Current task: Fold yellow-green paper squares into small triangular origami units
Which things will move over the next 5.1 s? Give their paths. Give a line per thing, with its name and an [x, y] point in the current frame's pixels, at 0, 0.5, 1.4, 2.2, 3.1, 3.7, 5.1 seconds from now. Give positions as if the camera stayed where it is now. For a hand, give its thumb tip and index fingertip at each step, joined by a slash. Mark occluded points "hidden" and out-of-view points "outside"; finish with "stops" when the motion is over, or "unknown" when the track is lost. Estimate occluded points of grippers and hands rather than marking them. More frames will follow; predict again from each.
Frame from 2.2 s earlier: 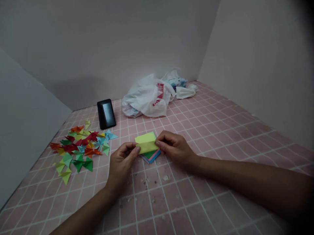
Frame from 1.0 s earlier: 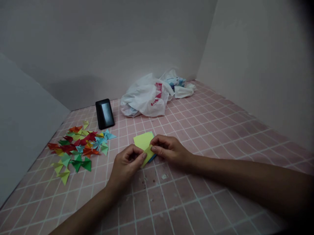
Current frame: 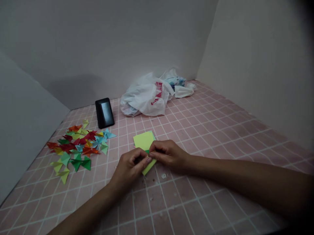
folded yellow-green paper: [149, 166] [146, 159] [151, 158] [144, 149] [146, 155] [143, 155] [141, 153]
left hand: [151, 157]/[148, 162] [147, 152]/[142, 160] [149, 154]/[144, 161] [145, 152]/[142, 157] [147, 150]/[143, 158] [144, 148]/[142, 157] [148, 155]/[144, 151]
right hand: [150, 155]/[153, 158] [148, 150]/[154, 155] [146, 151]/[154, 155] [150, 139]/[157, 154] [149, 148]/[157, 159] [150, 151]/[155, 155] [151, 154]/[155, 154]

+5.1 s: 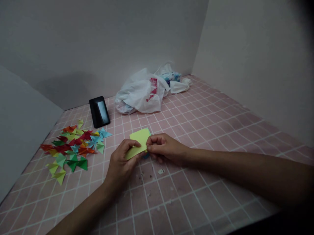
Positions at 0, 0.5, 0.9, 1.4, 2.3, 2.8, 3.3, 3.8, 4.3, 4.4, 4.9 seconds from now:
folded yellow-green paper: [137, 151] [138, 151] [137, 151] [138, 151] [141, 154] [141, 154] [140, 163] [141, 168] stops
left hand: [144, 152]/[140, 148] [138, 150]/[139, 148] [142, 152]/[143, 145] [141, 150]/[143, 143] [141, 148]/[141, 149] [145, 155]/[147, 151] [145, 157]/[146, 154] [145, 154]/[141, 158] [144, 154]/[141, 157] [143, 154]/[141, 156] [143, 153]/[141, 153]
right hand: [146, 151]/[150, 151] [147, 153]/[149, 152] [147, 153]/[149, 152] [148, 154]/[150, 152] [147, 154]/[149, 154] [147, 153]/[149, 154] [148, 157]/[150, 156] [146, 157]/[149, 157] stops

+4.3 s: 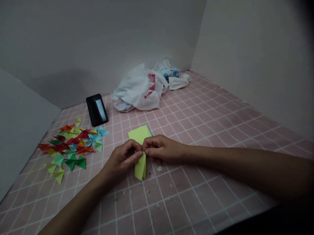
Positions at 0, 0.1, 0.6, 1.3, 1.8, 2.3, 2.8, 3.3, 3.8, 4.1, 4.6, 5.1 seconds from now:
folded yellow-green paper: [140, 166] [140, 166] [140, 165] [138, 159] [138, 160] [138, 160] [138, 160] [141, 158] [142, 150] [141, 145] [144, 144] [144, 149]
left hand: [142, 151]/[139, 155] [142, 152]/[139, 154] [142, 151]/[140, 151] [141, 145]/[138, 154] [140, 144]/[136, 156] [141, 144]/[137, 155] [141, 144]/[140, 156] [144, 147]/[137, 158] [134, 140]/[140, 142] [136, 144]/[133, 136] [135, 144]/[135, 141] [139, 146]/[137, 150]
right hand: [144, 153]/[147, 154] [144, 153]/[147, 154] [144, 153]/[147, 155] [143, 150]/[148, 150] [143, 151]/[149, 151] [143, 152]/[149, 152] [142, 152]/[152, 155] [142, 148]/[151, 151] [143, 140]/[149, 146] [144, 138]/[149, 144] [143, 140]/[148, 143] [141, 145]/[145, 151]

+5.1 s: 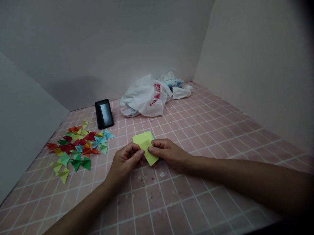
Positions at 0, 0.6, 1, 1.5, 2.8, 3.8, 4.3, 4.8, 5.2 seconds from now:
folded yellow-green paper: [149, 153] [148, 154] [148, 154] [148, 155] [149, 161] [150, 168] [146, 154] stops
left hand: [144, 150]/[142, 154] [145, 151]/[142, 153] [145, 150]/[142, 152] [144, 150]/[142, 155] [144, 150]/[143, 155] [146, 154]/[142, 161] [146, 154]/[144, 160] [144, 152]/[142, 157] [143, 150]/[139, 152]
right hand: [146, 149]/[149, 156] [146, 150]/[149, 157] [146, 149]/[149, 157] [146, 149]/[150, 158] [149, 149]/[150, 154] [145, 156]/[151, 159] [149, 145]/[153, 150] [149, 147]/[151, 149] [149, 148]/[153, 150]

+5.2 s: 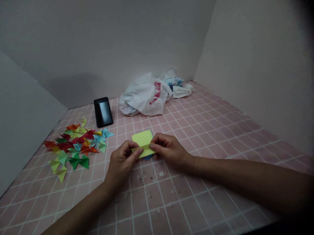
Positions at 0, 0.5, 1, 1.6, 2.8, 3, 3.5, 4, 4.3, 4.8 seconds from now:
left hand: [142, 149]/[138, 151] [140, 147]/[137, 155] [141, 148]/[138, 154] [140, 148]/[139, 155] [143, 148]/[140, 155] [148, 152]/[143, 157] [146, 150]/[142, 154] [151, 155]/[147, 160] [150, 152]/[145, 159] [152, 156]/[148, 160]
right hand: [149, 147]/[153, 149] [149, 145]/[153, 146] [149, 146]/[152, 149] [149, 146]/[151, 151] [148, 148]/[151, 147] [147, 150]/[150, 150] [147, 146]/[153, 152] [146, 151]/[152, 155] [146, 145]/[151, 152] [148, 144]/[153, 149]

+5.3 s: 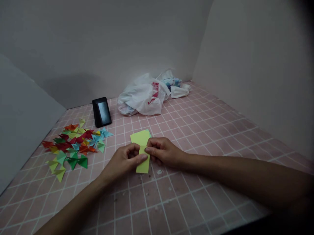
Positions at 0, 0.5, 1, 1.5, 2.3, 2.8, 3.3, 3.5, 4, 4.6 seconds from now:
folded yellow-green paper: [143, 161] [140, 148] [144, 153] [143, 156] [141, 159] [143, 156] stops
left hand: [147, 155]/[144, 156] [143, 148]/[141, 150] [142, 148]/[139, 156] [143, 151]/[140, 158] [144, 148]/[144, 157] [143, 150]/[141, 147] [140, 151]/[141, 150] stops
right hand: [143, 150]/[151, 154] [145, 147]/[149, 152] [147, 144]/[151, 148] [147, 148]/[147, 145] [148, 152]/[144, 150] [147, 147]/[148, 144] [149, 147]/[147, 146] [149, 147]/[148, 145] stops

